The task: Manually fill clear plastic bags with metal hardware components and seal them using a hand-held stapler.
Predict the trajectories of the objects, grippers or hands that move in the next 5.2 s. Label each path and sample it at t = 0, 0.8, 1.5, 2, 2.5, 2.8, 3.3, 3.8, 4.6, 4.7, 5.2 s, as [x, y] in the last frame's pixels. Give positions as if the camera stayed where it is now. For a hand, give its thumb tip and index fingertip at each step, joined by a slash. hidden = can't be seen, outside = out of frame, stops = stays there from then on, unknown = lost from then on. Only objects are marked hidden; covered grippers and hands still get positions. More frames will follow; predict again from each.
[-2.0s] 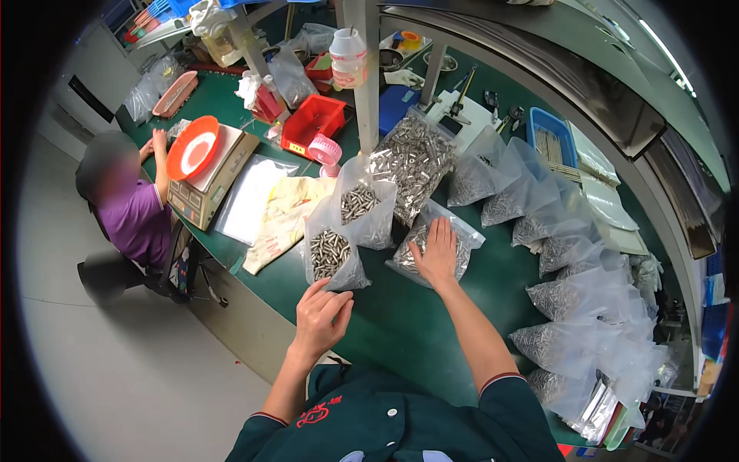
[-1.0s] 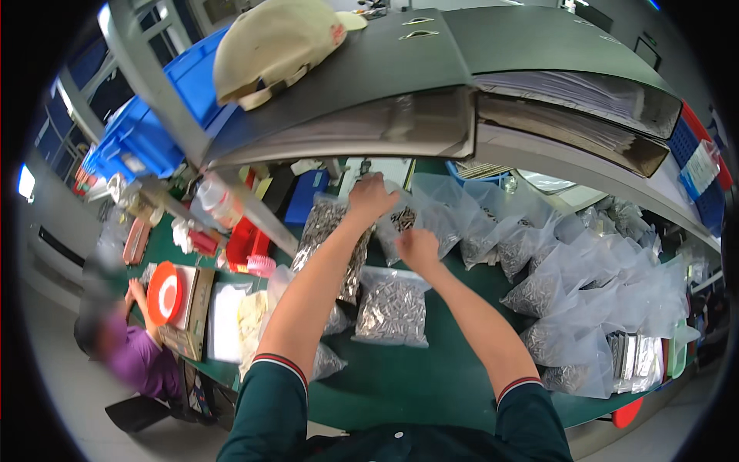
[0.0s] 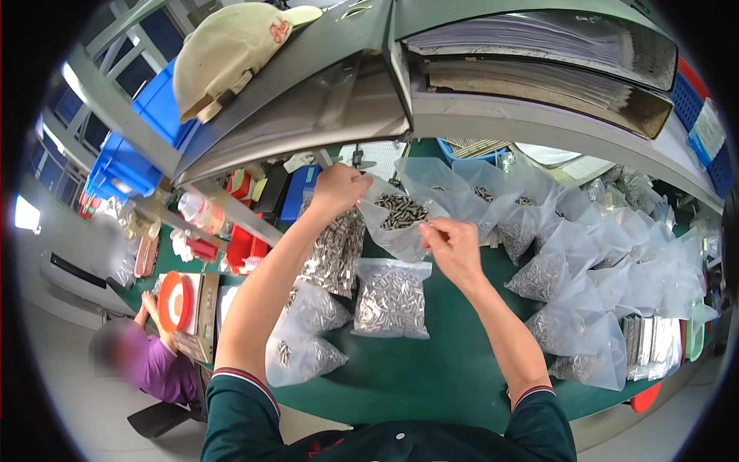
clear plastic bag of metal pins: [400, 219] [412, 415] [415, 415] [414, 411] [413, 410] [411, 414] [414, 416] [411, 411] [408, 415] [412, 415] [414, 411]
left hand: [366, 183]/[356, 198] [374, 417]/[365, 426] [378, 426]/[391, 408] [373, 408]/[376, 408] [360, 405]/[364, 408] [360, 419]/[363, 418] [371, 427]/[376, 420] [367, 422]/[367, 422] [363, 414]/[368, 414] [363, 405]/[368, 406] [371, 391]/[375, 397]
right hand: [418, 230]/[420, 237] [439, 438]/[437, 426] [450, 440]/[452, 440] [458, 444]/[460, 441] [456, 442]/[456, 441] [458, 442]/[457, 439] [438, 441]/[439, 421] [454, 426]/[453, 424] [454, 423]/[450, 425] [458, 415]/[454, 416] [449, 397]/[450, 401]

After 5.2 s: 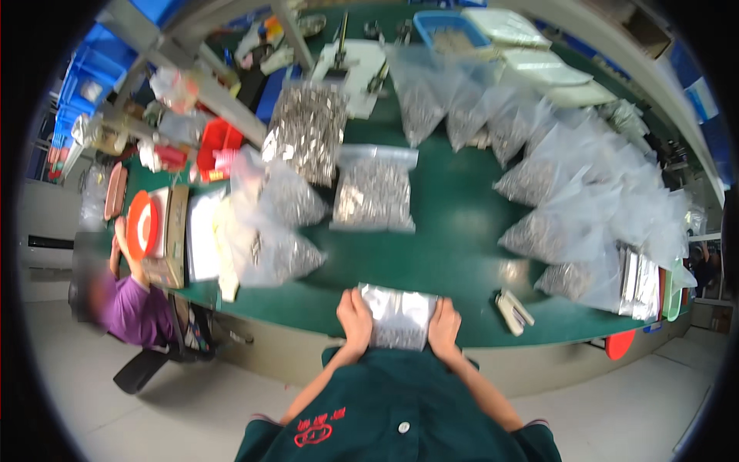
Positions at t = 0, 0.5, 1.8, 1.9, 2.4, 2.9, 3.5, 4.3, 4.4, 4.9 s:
left hand: [353, 292]/[357, 300] [349, 287]/[354, 296] [351, 286]/[356, 294] [351, 286]/[356, 294] [361, 285]/[359, 298] [353, 296]/[353, 289] [357, 301]/[363, 290] [345, 303]/[344, 299] [342, 301]/[341, 296] [346, 296]/[349, 289]
right hand: [436, 301]/[436, 308] [445, 293]/[440, 302] [441, 291]/[434, 300] [442, 290]/[436, 300] [442, 292]/[441, 304] [445, 299]/[447, 300] [438, 312]/[438, 303] [444, 321]/[449, 318] stops

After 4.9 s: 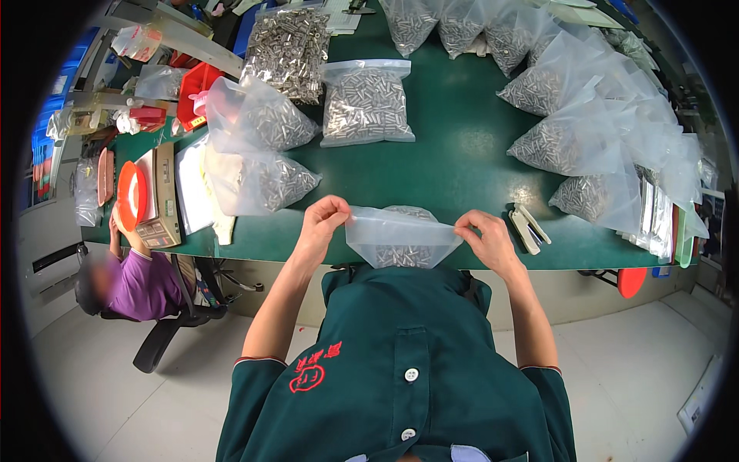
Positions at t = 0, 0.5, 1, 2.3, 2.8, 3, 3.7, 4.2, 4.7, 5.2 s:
left hand: [345, 214]/[347, 207] [347, 222]/[351, 214] [361, 222]/[363, 223] [402, 223]/[391, 221] [408, 243]/[395, 229] [407, 243]/[394, 234] [403, 247]/[395, 236] [389, 248]/[381, 233] [367, 235]/[358, 235] [369, 232]/[363, 232]
right hand: [456, 232]/[460, 230] [458, 230]/[462, 228] [439, 226]/[439, 228] [457, 227]/[457, 227] [454, 235]/[449, 236] [455, 244]/[449, 239] [460, 249]/[464, 247] [454, 238]/[458, 238] [455, 233]/[456, 236] [452, 230]/[450, 232]

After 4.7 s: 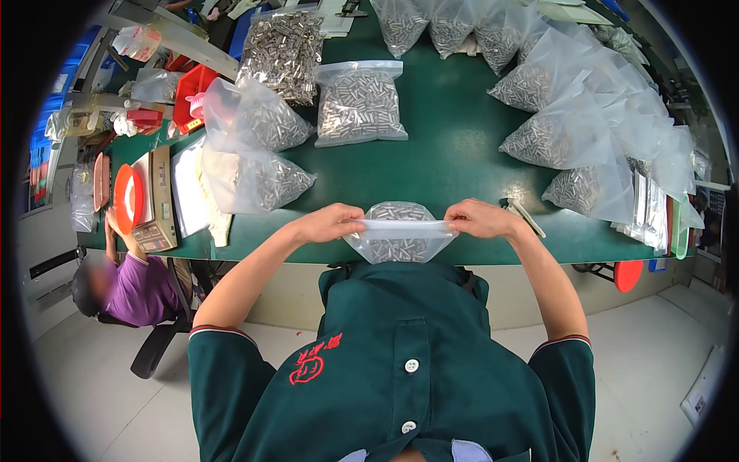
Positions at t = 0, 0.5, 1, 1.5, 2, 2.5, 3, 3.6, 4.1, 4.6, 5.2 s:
cream hand-held stapler: [524, 218] [524, 218] [524, 218] [524, 218] [524, 218] [524, 218] [520, 215] [477, 204] [462, 200] [460, 199] [457, 196]
left hand: [362, 232]/[354, 232] [364, 229]/[358, 230] [392, 226]/[384, 225] [393, 223]/[384, 224] [402, 230]/[394, 224] [418, 229]/[412, 227] [425, 228]/[425, 227] stops
right hand: [449, 228]/[450, 231] [447, 226]/[445, 228] [420, 219]/[433, 219] [410, 209]/[422, 217] [410, 208]/[428, 219] [450, 206]/[463, 209] [505, 228]/[526, 210] [470, 200]/[460, 198] [455, 197]/[450, 199] [455, 184]/[453, 192] [450, 178]/[449, 188]

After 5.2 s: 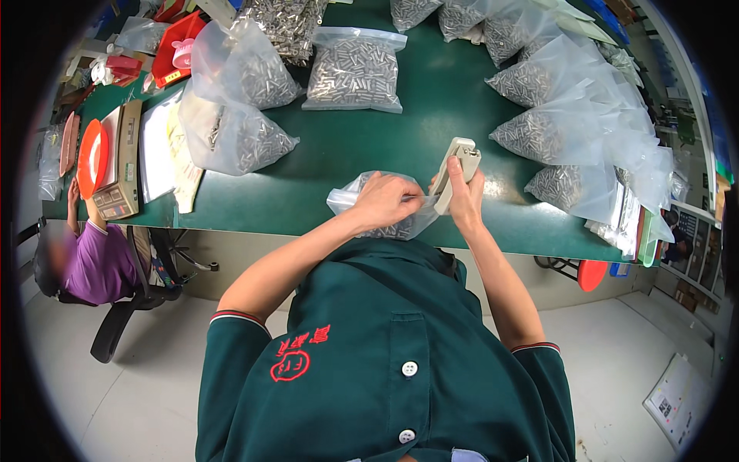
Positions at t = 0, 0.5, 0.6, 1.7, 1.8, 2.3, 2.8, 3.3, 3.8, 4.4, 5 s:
clear plastic bag of metal pins: [387, 209] [386, 208] [386, 209] [383, 211] [382, 210] [380, 210] [385, 209] [380, 210] [373, 210] stops
cream hand-held stapler: [456, 173] [453, 170] [452, 169] [435, 169] [435, 168] [430, 169] [431, 171] [406, 169] [396, 168] stops
left hand: [416, 203]/[413, 203] [419, 204]/[413, 204] [419, 204]/[415, 204] [400, 203]/[398, 200] [400, 204]/[398, 196] [402, 203]/[402, 184] [374, 204]/[373, 198] [368, 201]/[371, 193] [369, 200]/[369, 181] [362, 201]/[362, 196] [341, 200]/[341, 192]
right hand: [447, 155]/[442, 167] [448, 149]/[438, 162] [447, 147]/[438, 162] [428, 146]/[427, 162] [425, 146]/[424, 160] [427, 147]/[419, 165] [429, 147]/[419, 166] [399, 146]/[400, 158] [392, 147]/[391, 161] [403, 149]/[393, 165] [405, 142]/[392, 159]

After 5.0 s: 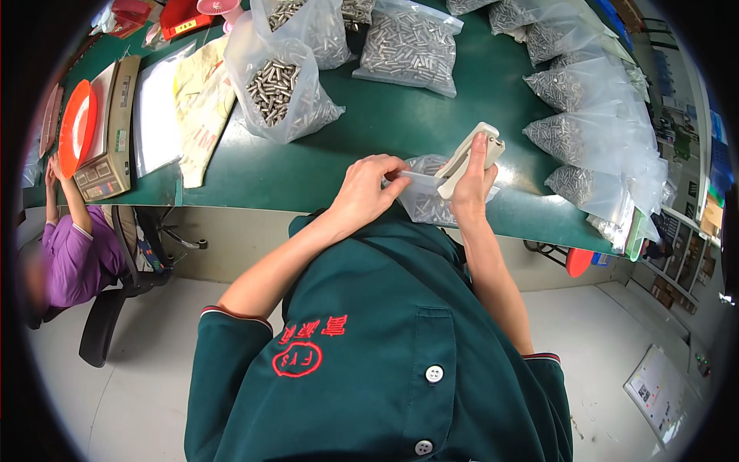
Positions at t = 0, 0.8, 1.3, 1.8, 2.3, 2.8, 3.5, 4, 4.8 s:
clear plastic bag of metal pins: [433, 193] [439, 195] [438, 194] [436, 198] [441, 193] [438, 191] [425, 125] [436, 159] [414, 47]
cream hand-held stapler: [470, 158] [434, 147] [431, 146] [444, 147] [528, 184] [529, 194] stops
left hand: [404, 183]/[402, 174] [397, 180]/[386, 170] [404, 182]/[394, 176] [417, 197]/[407, 175] [404, 179]/[402, 181] [392, 174]/[395, 177] [413, 121]/[374, 128] [418, 154]/[390, 166] [382, 52]/[348, 44]
right hand: [480, 135]/[456, 147] [438, 122]/[421, 136] [444, 120]/[421, 138] [464, 121]/[440, 132] [513, 182]/[534, 184] [477, 196]/[481, 197] [443, 118]/[450, 123] [464, 141]/[462, 144] [425, 62]/[443, 58]

